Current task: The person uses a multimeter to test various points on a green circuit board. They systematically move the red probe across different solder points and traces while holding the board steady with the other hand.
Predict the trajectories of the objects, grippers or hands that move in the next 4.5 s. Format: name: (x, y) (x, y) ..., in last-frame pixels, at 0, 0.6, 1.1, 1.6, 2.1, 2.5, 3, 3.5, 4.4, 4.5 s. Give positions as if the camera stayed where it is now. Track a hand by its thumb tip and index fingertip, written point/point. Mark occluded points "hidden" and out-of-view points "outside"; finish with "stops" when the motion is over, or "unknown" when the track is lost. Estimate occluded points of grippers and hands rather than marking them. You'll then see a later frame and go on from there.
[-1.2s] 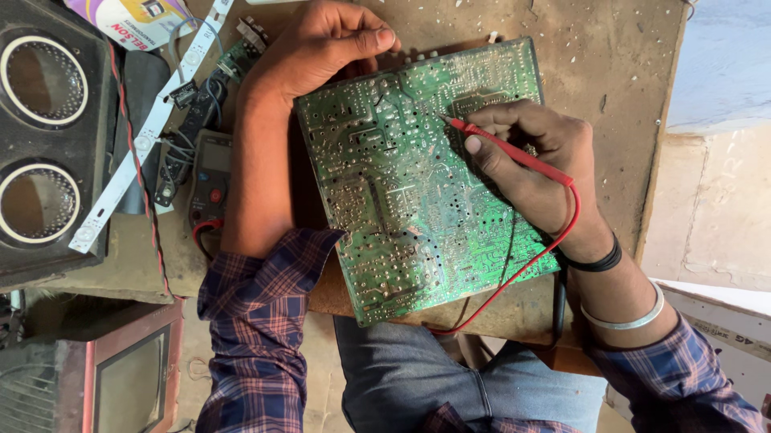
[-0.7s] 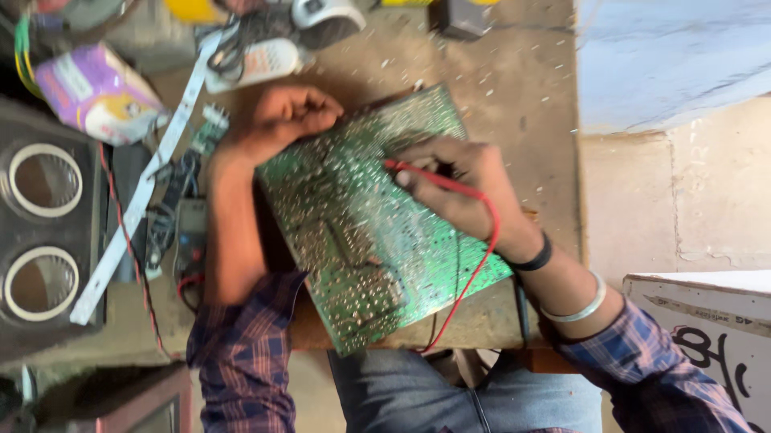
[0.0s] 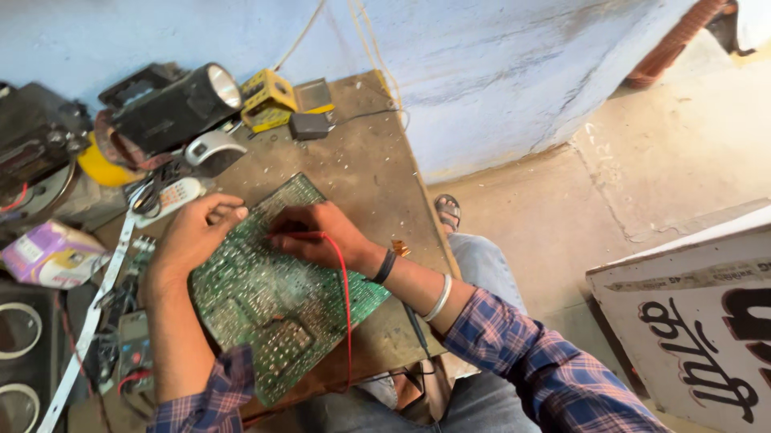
red multimeter probe: (301, 236) (302, 217) (301, 217) (331, 218) (359, 203) (387, 205) (395, 192) (378, 182) (358, 185) (356, 187)
large green circuit board: (287, 289) (283, 286) (283, 264) (299, 254) (318, 240) (336, 247) (348, 248) (353, 235) (329, 239) (327, 240)
left hand: (241, 215)/(236, 206) (243, 201)/(227, 201) (250, 189)/(245, 192) (257, 168)/(244, 190) (303, 158)/(260, 143) (319, 161)/(282, 158) (327, 151)/(303, 144) (329, 149)/(306, 147) (307, 152)/(276, 163) (307, 154)/(277, 166)
right hand: (277, 246)/(273, 231) (269, 220)/(265, 220) (274, 235)/(259, 221) (295, 226)/(282, 216) (326, 204)/(314, 195) (351, 201)/(336, 194) (355, 182)/(341, 178) (342, 171)/(339, 171) (319, 177)/(316, 176) (320, 179)/(315, 175)

